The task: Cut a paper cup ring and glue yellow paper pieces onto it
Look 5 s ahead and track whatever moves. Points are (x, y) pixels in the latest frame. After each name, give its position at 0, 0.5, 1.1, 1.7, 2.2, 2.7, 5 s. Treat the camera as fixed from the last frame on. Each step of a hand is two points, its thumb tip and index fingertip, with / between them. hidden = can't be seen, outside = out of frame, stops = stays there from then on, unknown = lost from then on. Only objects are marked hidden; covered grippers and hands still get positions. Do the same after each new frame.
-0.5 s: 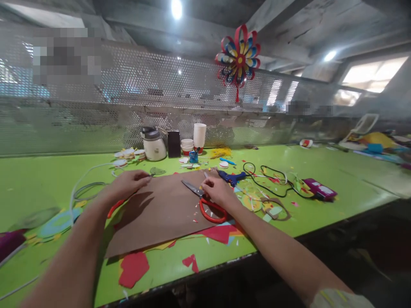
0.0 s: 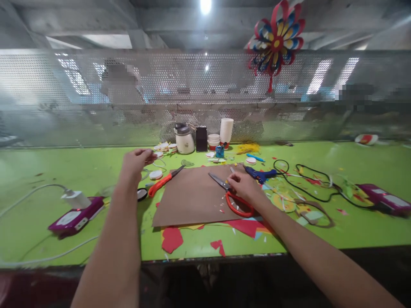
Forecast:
left hand: (156, 150)/(155, 148) (157, 167)/(156, 163) unknown

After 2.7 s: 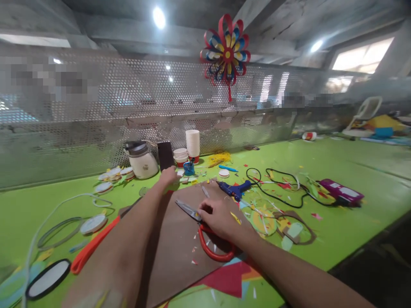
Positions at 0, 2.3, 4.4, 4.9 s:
white paper cup bottom ring: (179, 173) hidden hidden (179, 260)
right hand: (200, 212)/(198, 217) (191, 219)/(188, 223) (191, 221)/(184, 222) (190, 221)/(185, 225)

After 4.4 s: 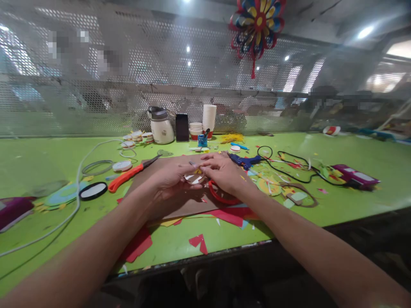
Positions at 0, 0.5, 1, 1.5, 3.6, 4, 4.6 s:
white paper cup bottom ring: hidden (194, 177) (198, 178) (196, 178) hidden hidden (185, 168)
small yellow paper piece: (199, 171) (198, 171) (200, 172) (198, 172) hidden hidden (185, 167)
blue hot glue gun: (245, 161) (245, 161) (245, 161) (245, 161) (237, 159) (250, 137) (219, 147)
right hand: (202, 168)/(195, 168) (201, 167)/(196, 169) (202, 167)/(198, 168) (198, 174)/(197, 173) (240, 162)/(238, 158) (247, 142)/(245, 138) (225, 156)/(218, 160)

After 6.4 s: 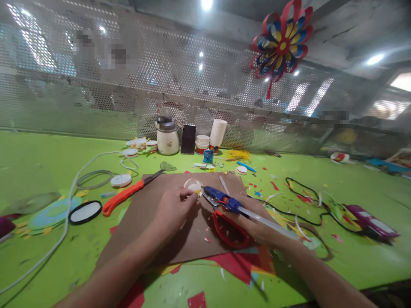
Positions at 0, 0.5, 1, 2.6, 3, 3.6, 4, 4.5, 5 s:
blue hot glue gun: (222, 198) (221, 200) (220, 202) (217, 205) stops
right hand: (224, 212)/(221, 209) (223, 212)/(220, 208) (222, 213)/(219, 210) (221, 220)/(217, 214) (221, 220)/(217, 216) (221, 221)/(216, 217) (222, 221)/(216, 216) (222, 221)/(216, 218) (221, 222)/(218, 222)

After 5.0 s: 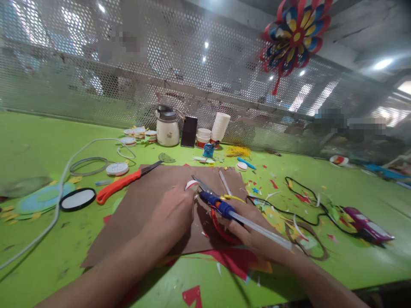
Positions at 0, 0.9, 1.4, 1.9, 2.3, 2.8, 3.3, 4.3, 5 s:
white paper cup bottom ring: (191, 185) (191, 185) (194, 184) (196, 182) (199, 181) (205, 188) stops
small yellow paper piece: hidden hidden hidden hidden (200, 179) (208, 186) stops
blue hot glue gun: (216, 203) (216, 203) (224, 194) (230, 190) (235, 195) (239, 198) stops
right hand: (220, 217)/(216, 217) (220, 217)/(216, 216) (225, 208)/(222, 201) (235, 201)/(228, 188) (238, 194)/(229, 186) (213, 186)/(210, 189) (213, 191)/(213, 192) (213, 191)/(218, 197) (222, 183)/(222, 187)

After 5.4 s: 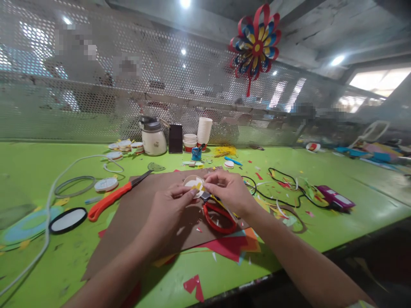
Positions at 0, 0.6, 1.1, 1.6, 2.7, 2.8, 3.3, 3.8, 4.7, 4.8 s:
white paper cup bottom ring: (195, 187) (200, 191) (202, 191) stops
left hand: (202, 192)/(201, 191) (201, 191)/(202, 191) (201, 196)/(201, 194) (203, 198)/(202, 198) (204, 196)/(205, 196) (204, 195)/(205, 196) (206, 196)/(206, 194) (206, 196)/(206, 194) (208, 197)/(206, 200) (207, 196)/(206, 200)
right hand: (204, 187)/(204, 187) (206, 191)/(207, 191) (210, 184)/(211, 184) stops

